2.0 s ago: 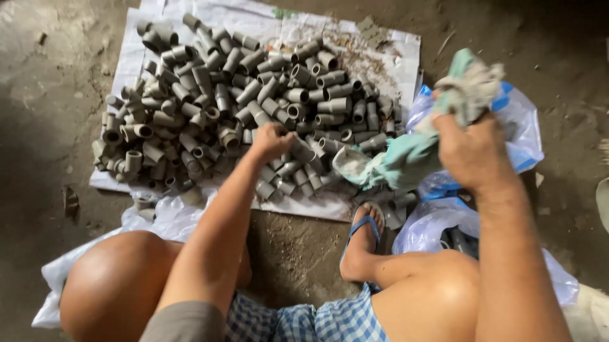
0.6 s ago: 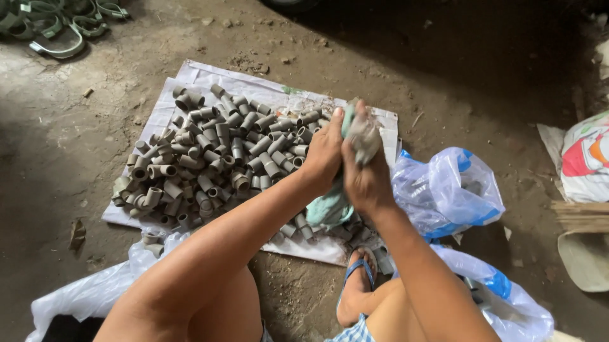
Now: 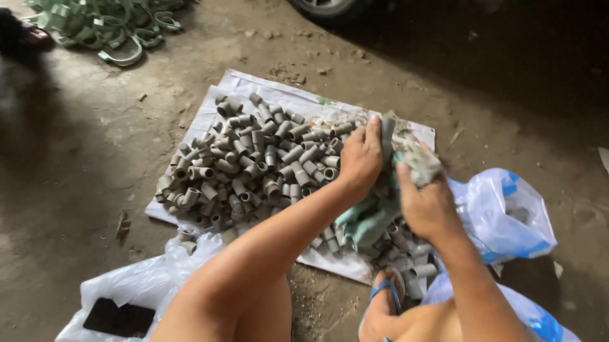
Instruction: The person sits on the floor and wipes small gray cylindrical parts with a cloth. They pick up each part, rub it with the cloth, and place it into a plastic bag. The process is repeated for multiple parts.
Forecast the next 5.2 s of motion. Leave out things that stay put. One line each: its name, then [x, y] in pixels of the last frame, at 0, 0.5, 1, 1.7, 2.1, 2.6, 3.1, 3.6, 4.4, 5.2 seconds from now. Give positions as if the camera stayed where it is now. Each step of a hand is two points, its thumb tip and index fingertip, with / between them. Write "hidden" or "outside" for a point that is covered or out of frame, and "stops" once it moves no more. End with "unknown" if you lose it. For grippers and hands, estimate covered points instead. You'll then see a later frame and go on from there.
green and beige cloth: [381, 199] [387, 198] [429, 196] [407, 186] [397, 207] [369, 218] [366, 211] [370, 211] [399, 171] [389, 196]
gray plastic pipe fitting: [386, 133] [377, 141] [62, 297] [410, 121] [397, 154] [363, 147] [371, 142] [380, 139] [365, 132] [399, 156]
left hand: [379, 116]/[382, 140] [395, 132]/[393, 143] [57, 272]/[43, 280] [409, 106]/[418, 101] [395, 117]/[411, 124] [383, 119]/[387, 117] [383, 122]/[384, 108] [382, 124]/[384, 111] [370, 157]/[354, 123] [401, 180]/[403, 117]
right hand: [399, 159]/[419, 168] [396, 172]/[394, 164] [478, 153]/[483, 150] [424, 139]/[417, 133] [386, 168]/[384, 156] [364, 183]/[379, 190] [371, 182]/[382, 181] [391, 180]/[394, 180] [426, 166]/[427, 149] [413, 134]/[421, 136]

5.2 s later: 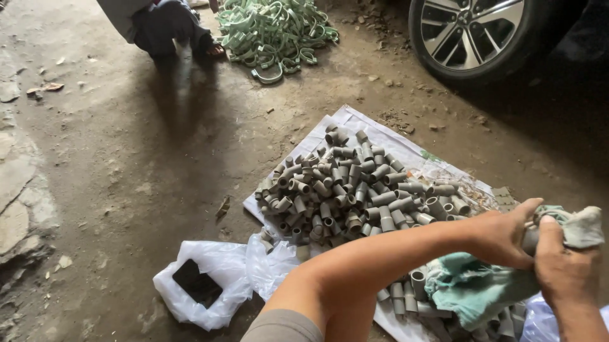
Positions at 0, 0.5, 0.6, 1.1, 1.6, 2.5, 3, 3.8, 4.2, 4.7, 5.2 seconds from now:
green and beige cloth: [495, 276] [487, 279] [479, 283] [484, 272] [514, 239] [499, 272] [513, 266] [497, 259] [545, 250] [542, 263] [533, 239]
gray plastic pipe fitting: [529, 237] [513, 251] [512, 250] [507, 249] [501, 248] [507, 242] [519, 235] [494, 174] [524, 196] [527, 218] [507, 218]
left hand: [527, 264]/[543, 198] [501, 257]/[533, 207] [514, 246]/[553, 206] [488, 262]/[523, 214] [499, 265]/[524, 232] [480, 245]/[536, 219] [502, 251]/[537, 219] [523, 180]/[522, 175] [556, 198]/[559, 200] [539, 195]/[514, 204] [522, 210]/[499, 215]
right hand: [549, 220]/[556, 224] [531, 224]/[538, 235] [542, 221]/[540, 243] [526, 228]/[531, 249] [511, 229]/[518, 250] [511, 247]/[504, 245] [516, 233]/[539, 241] [579, 237]/[557, 235] [538, 225]/[542, 201] [554, 219]/[555, 229] [510, 221]/[520, 239]

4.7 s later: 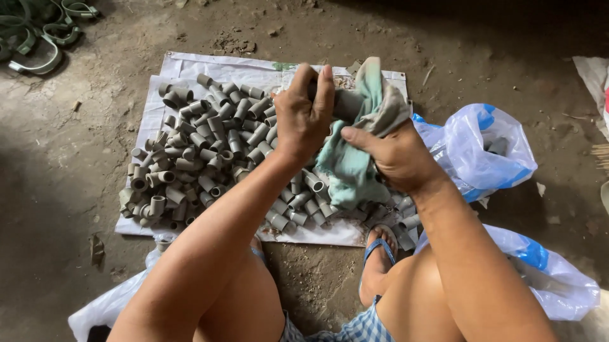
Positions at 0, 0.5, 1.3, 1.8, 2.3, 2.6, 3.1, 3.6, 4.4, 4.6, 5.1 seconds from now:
green and beige cloth: [360, 143] [346, 123] [343, 132] [353, 126] [365, 154] [342, 164] [327, 181] [317, 199] [327, 168] [331, 164] [359, 158]
gray plastic pipe fitting: [339, 101] [332, 107] [336, 99] [327, 100] [321, 100] [337, 102] [328, 123] [323, 119] [329, 76] [319, 84] [328, 104]
left hand: [334, 73]/[325, 92] [336, 93]/[327, 106] [337, 90]/[321, 96] [332, 77]/[324, 102] [308, 78]/[315, 105] [347, 81]/[337, 88] [329, 74]/[327, 65] [340, 87]/[340, 97] [315, 59]/[348, 63] [335, 71]/[336, 79] [339, 111]/[336, 94]
right hand: [348, 95]/[357, 102] [322, 116]/[337, 128] [340, 99]/[347, 113] [345, 105]/[359, 120] [371, 130]/[372, 120] [341, 129]/[337, 126] [333, 154]/[352, 164] [349, 158]/[356, 171] [331, 138]/[324, 130] [360, 106]/[353, 108] [378, 99]/[374, 112]

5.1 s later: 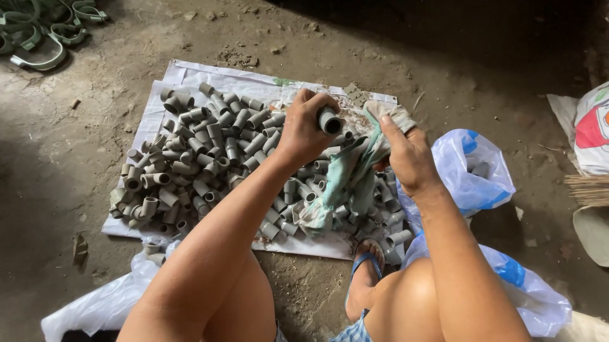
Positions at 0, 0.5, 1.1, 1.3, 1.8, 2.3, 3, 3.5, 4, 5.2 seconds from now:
green and beige cloth: [354, 169] [326, 181] [347, 172] [334, 172] [332, 177] [340, 188] [354, 186] [363, 186] [425, 137] [335, 154]
gray plastic pipe fitting: [327, 119] [334, 130] [335, 127] [339, 115] [351, 117] [395, 179] [442, 245] hidden hidden hidden
left hand: [338, 125]/[336, 109] [331, 139]/[333, 127] [350, 137]/[347, 146] [347, 110]/[354, 122] [357, 127]/[355, 114] [324, 141]/[309, 148] [436, 247]/[439, 235] [411, 254]/[412, 245] [294, 217]/[293, 218] [325, 154]/[332, 164]
right hand: [375, 116]/[370, 128] [342, 154]/[356, 167] [396, 104]/[389, 114] [334, 149]/[350, 139] [353, 132]/[357, 140] [369, 129]/[384, 145] [350, 144]/[355, 155] [386, 146]/[386, 154] [504, 123]/[503, 112] [361, 169]/[357, 151]

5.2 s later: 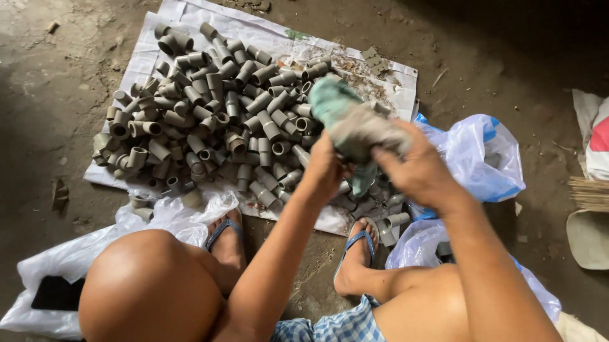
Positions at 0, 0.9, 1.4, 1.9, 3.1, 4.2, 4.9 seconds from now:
green and beige cloth: [354, 125] [357, 147] [361, 201] [398, 159] [354, 208] [399, 201] [400, 201]
gray plastic pipe fitting: hidden hidden hidden [343, 147] [331, 150] [393, 167] [391, 153]
left hand: [338, 124]/[344, 136] [338, 138]/[346, 157] [356, 141]/[356, 154] [329, 129]/[344, 155] [344, 134]/[358, 111] [385, 182]/[409, 145] [389, 165]/[380, 140]
right hand: [381, 147]/[380, 126] [351, 148]/[369, 154] [375, 157]/[387, 162] [433, 132]/[428, 148] [348, 179]/[344, 174] [400, 157]/[393, 174] [401, 158]/[395, 165]

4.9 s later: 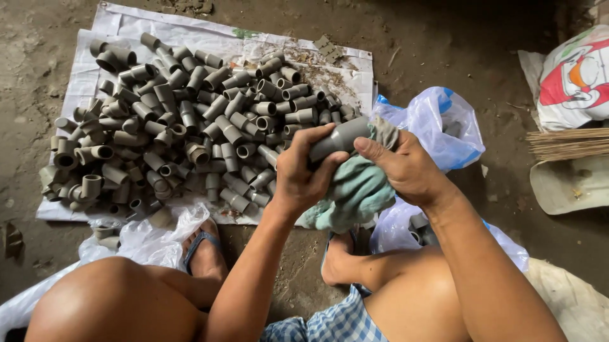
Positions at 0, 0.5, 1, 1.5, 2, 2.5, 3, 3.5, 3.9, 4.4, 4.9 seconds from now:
green and beige cloth: [357, 185] [336, 193] [338, 189] [322, 197] [317, 177] [320, 225] [328, 183] [350, 186] [388, 134] [398, 117] [393, 128]
gray plastic pipe fitting: [341, 139] [325, 145] [322, 138] [275, 143] [274, 145] [291, 160] [309, 133] [333, 151] [323, 162] [341, 169] hidden
left hand: [342, 151]/[329, 127] [311, 127]/[314, 135] [306, 126]/[310, 140] [258, 122]/[282, 135] [254, 116]/[276, 129] [300, 135]/[299, 146] [332, 146]/[315, 112] [332, 165]/[334, 137] [310, 142]/[337, 162] [330, 161]/[352, 169] [454, 243]/[458, 234]
right hand: [350, 142]/[347, 150] [332, 168]/[332, 167] [335, 162]/[338, 157] [337, 184]/[333, 180] [321, 176]/[341, 191] [305, 197]/[296, 195] [337, 127]/[343, 145] [343, 165]/[347, 171] [419, 82]/[420, 105] [441, 82]/[435, 86] [441, 92]/[442, 77]

